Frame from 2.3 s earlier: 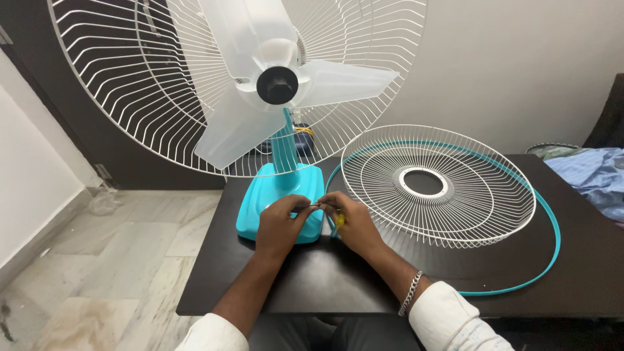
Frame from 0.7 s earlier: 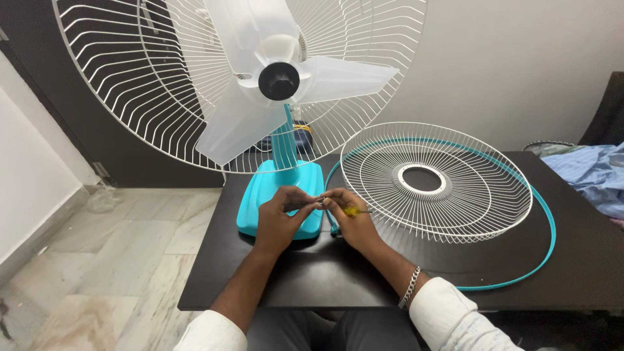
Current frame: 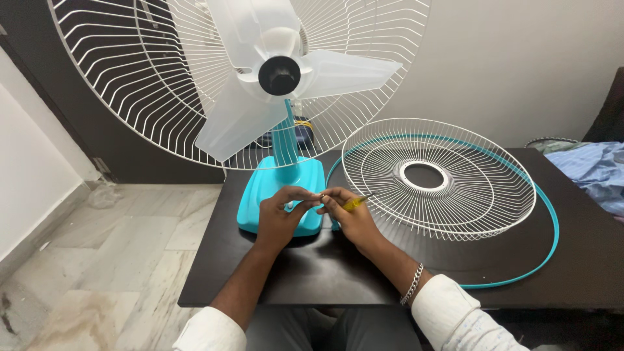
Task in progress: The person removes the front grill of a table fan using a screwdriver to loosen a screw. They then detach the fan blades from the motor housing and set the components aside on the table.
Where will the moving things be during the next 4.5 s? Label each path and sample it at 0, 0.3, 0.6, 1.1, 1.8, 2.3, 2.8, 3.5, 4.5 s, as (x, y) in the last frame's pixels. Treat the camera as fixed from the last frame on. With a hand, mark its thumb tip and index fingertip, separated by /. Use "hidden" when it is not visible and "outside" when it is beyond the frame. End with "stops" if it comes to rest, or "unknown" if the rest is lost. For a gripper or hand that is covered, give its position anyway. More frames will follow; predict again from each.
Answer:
yellow screwdriver: (355, 203) (356, 204) (355, 203) (357, 201) (356, 201) (345, 213) (358, 208) stops

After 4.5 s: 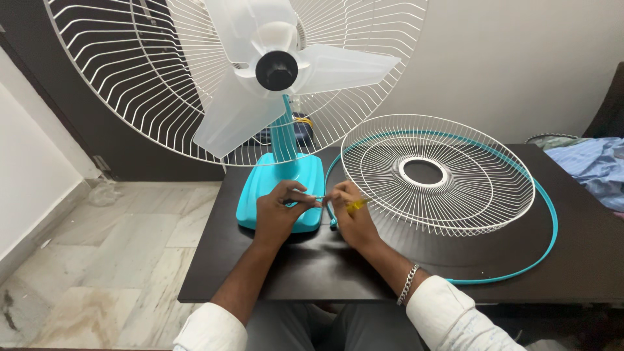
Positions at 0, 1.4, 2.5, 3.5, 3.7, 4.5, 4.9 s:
teal plastic rim band: (546, 197) (546, 197) (546, 197) (550, 194) (557, 188) (539, 41) (543, 68)
yellow screwdriver: (358, 205) (410, 237) (587, 252) (546, 229) (564, 215) outside hidden
small metal screw: (321, 200) (328, 198) hidden (429, 178) stops
left hand: (312, 200)/(303, 190) (323, 205)/(320, 197) (430, 187)/(434, 182) (335, 177)/(330, 170) (333, 198)/(329, 186) (350, 188)/(335, 176) (362, 168)/(343, 167)
right hand: (335, 191)/(324, 199) (410, 226)/(418, 222) (576, 245)/(585, 241) (547, 235)/(565, 238) (559, 218)/(571, 223) (610, 178)/(598, 189) outside

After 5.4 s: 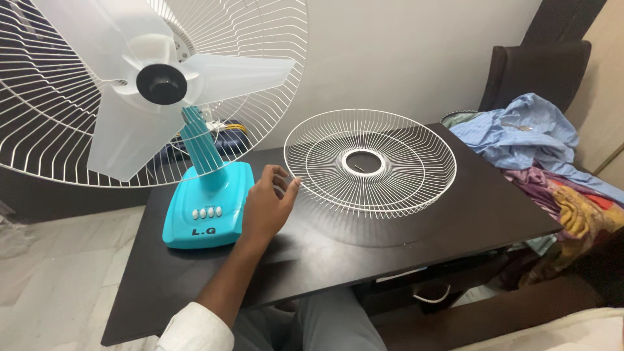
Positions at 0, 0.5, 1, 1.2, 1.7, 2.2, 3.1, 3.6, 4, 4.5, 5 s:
white wire front grill: (364, 162) (364, 162) (364, 162) (364, 162) (364, 162) (372, 164) (395, 157) (435, 148) (439, 147) (434, 154) (431, 153)
yellow screwdriver: hidden hidden (465, 183) (409, 163) (383, 151) (370, 160) (423, 141) (519, 153) (516, 154) (462, 149) (448, 137)
left hand: (300, 180)/(284, 177) (293, 184)/(278, 179) (319, 209)/(320, 179) (328, 213)/(322, 187) (329, 216)/(314, 195) (334, 217)/(330, 198) (345, 200)/(353, 192) (406, 198)/(423, 183) (425, 212)/(441, 188) (413, 223)/(435, 198) (354, 211)/(365, 190)
right hand: (622, 260)/(607, 257) (590, 271)/(587, 272) (443, 179)/(452, 176) (405, 164)/(417, 161) (384, 164)/(390, 159) (369, 176)/(371, 167) (420, 155)/(428, 151) (506, 169)/(525, 169) (502, 168)/(521, 168) (455, 164)/(467, 161) (439, 151)/(452, 151)

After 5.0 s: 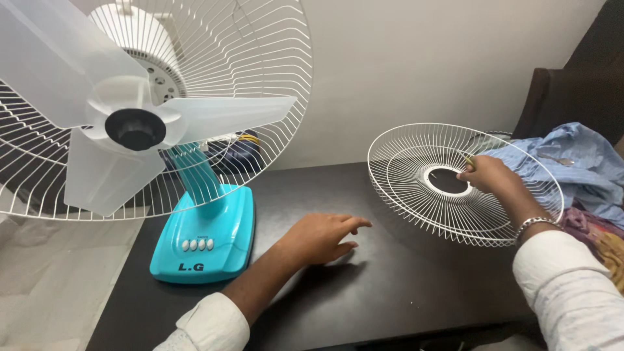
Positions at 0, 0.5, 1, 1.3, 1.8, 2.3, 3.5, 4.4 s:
yellow screwdriver: (469, 162) (459, 155) (310, 205) (268, 218) (279, 206) (278, 203) (282, 207) (285, 206)
left hand: (354, 248)/(368, 225) (338, 233)/(347, 215) (220, 240)/(220, 233) (192, 232)/(183, 215) (193, 214)/(188, 206) (184, 213)/(182, 209) (187, 214)/(185, 211) (191, 219)/(179, 210)
right hand: (457, 177)/(472, 177) (438, 168)/(457, 164) (311, 213)/(315, 213) (265, 227)/(273, 218) (275, 212)/(282, 211) (275, 209)/(279, 203) (278, 213)/(282, 208) (281, 213)/(283, 212)

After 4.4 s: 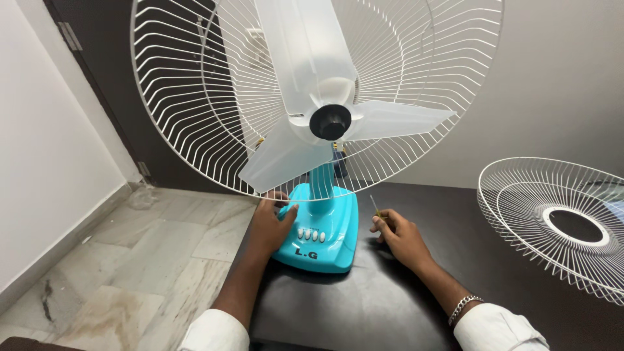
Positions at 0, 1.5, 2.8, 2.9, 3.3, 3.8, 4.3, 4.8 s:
teal table fan with white blades: (331, 122) (324, 112) (401, 202) (403, 202) (407, 205) stops
yellow screwdriver: (379, 214) (485, 126) (472, 282) (473, 286) (477, 295) (473, 295) (464, 298) (466, 307)
left hand: (295, 208)/(285, 198) (317, 185)/(306, 162) (282, 198)/(295, 179) (284, 202)/(295, 182) (282, 203)/(298, 181) (282, 207)/(298, 181) (283, 208)/(298, 184) (285, 212)/(293, 194)
right hand: (376, 219)/(376, 219) (472, 103)/(486, 88) (492, 257)/(491, 257) (497, 259)/(489, 257) (542, 270)/(474, 255) (503, 280)/(479, 271) (484, 295)/(474, 279) (469, 307)/(457, 293)

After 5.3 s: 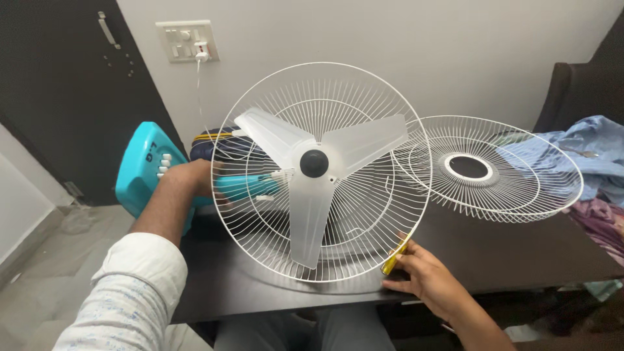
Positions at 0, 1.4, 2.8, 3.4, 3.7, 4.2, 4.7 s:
teal table fan with white blades: (313, 164) (324, 162) (323, 153) (332, 166) (329, 169) (329, 169) (334, 165)
yellow screwdriver: (395, 257) (411, 245) (414, 246) (458, 242) (451, 243) stops
left hand: (226, 205)/(229, 181) (221, 164)/(222, 158) (390, 261)/(394, 254) (405, 278)/(394, 263) (340, 200)/(340, 181) (324, 205)/(319, 170) (336, 182)/(340, 153)
right hand: (399, 255)/(388, 243) (405, 252)/(410, 228) (399, 258)/(423, 218) (460, 249)/(467, 235) (436, 201)/(447, 192) (343, 201)/(363, 168) (351, 202)/(362, 205)

